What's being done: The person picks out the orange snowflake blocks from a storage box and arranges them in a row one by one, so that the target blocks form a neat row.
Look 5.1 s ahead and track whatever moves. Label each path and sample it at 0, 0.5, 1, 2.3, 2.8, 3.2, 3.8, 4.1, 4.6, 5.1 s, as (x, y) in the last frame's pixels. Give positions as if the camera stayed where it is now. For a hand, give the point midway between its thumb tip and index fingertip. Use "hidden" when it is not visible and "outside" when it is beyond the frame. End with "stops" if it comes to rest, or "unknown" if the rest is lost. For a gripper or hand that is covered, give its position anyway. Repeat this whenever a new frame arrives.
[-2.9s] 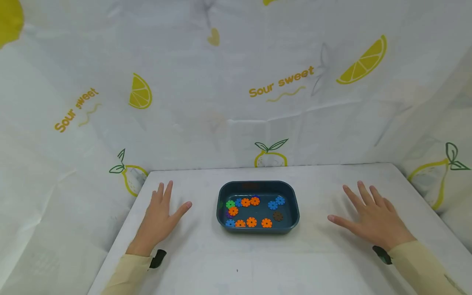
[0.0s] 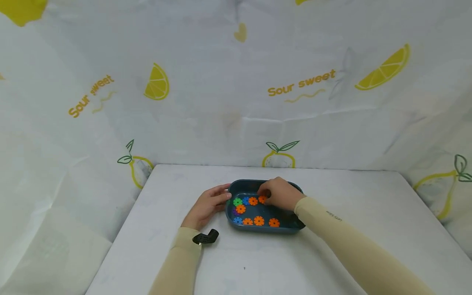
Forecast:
orange snowflake block: (263, 199) (277, 191) (303, 188) (320, 204) stops
right hand: (266, 200) (282, 191) (309, 188) (326, 203) (327, 205) (327, 205) (328, 205) (327, 206) (320, 195) (270, 191)

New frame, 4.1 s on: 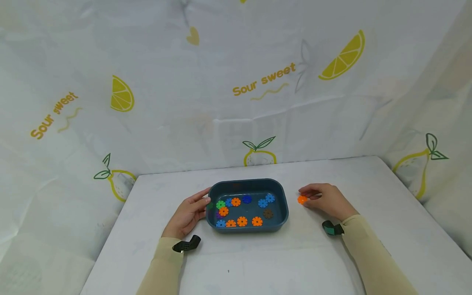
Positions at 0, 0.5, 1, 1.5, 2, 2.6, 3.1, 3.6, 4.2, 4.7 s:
orange snowflake block: (236, 202) (236, 202) (236, 202) (236, 202) (235, 202) (235, 201) (247, 192) (271, 187) (301, 189) (314, 195)
right hand: (308, 199) (299, 190) (248, 190) (239, 202) (237, 205) (236, 202) (249, 195) (276, 188) (306, 190) (319, 196)

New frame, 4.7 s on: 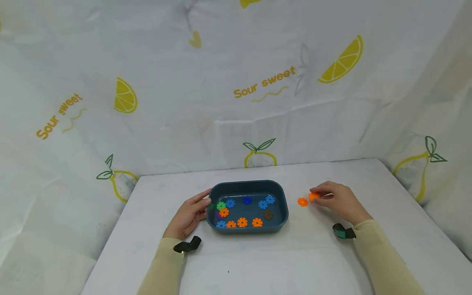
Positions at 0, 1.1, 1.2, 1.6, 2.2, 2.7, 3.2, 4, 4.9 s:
orange snowflake block: (223, 212) (223, 212) (223, 212) (223, 212) (223, 212) (223, 212) (223, 212) (222, 211) (248, 190)
right hand: (318, 197) (317, 200) (317, 200) (317, 200) (318, 199) (287, 182) (230, 200) (225, 213) (252, 192)

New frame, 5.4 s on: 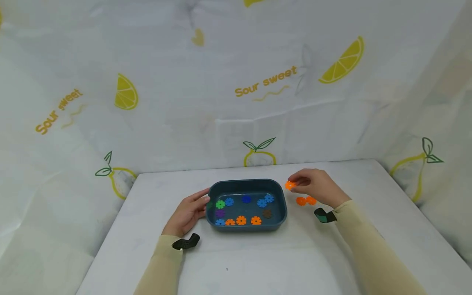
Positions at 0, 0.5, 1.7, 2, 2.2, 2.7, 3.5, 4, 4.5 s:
orange snowflake block: (291, 184) (315, 193) (322, 197) stops
right hand: (296, 187) (322, 195) (327, 198) stops

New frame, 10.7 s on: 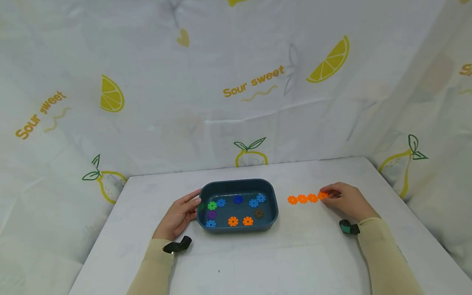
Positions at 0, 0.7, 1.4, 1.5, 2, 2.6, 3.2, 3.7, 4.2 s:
orange snowflake block: (233, 221) (233, 221) (233, 221) (233, 221) (233, 221) (232, 221) (231, 219) (234, 204) (266, 190)
right hand: (327, 198) (327, 198) (283, 180) (270, 180) (240, 204) (234, 222) (234, 222) (236, 207) (269, 193)

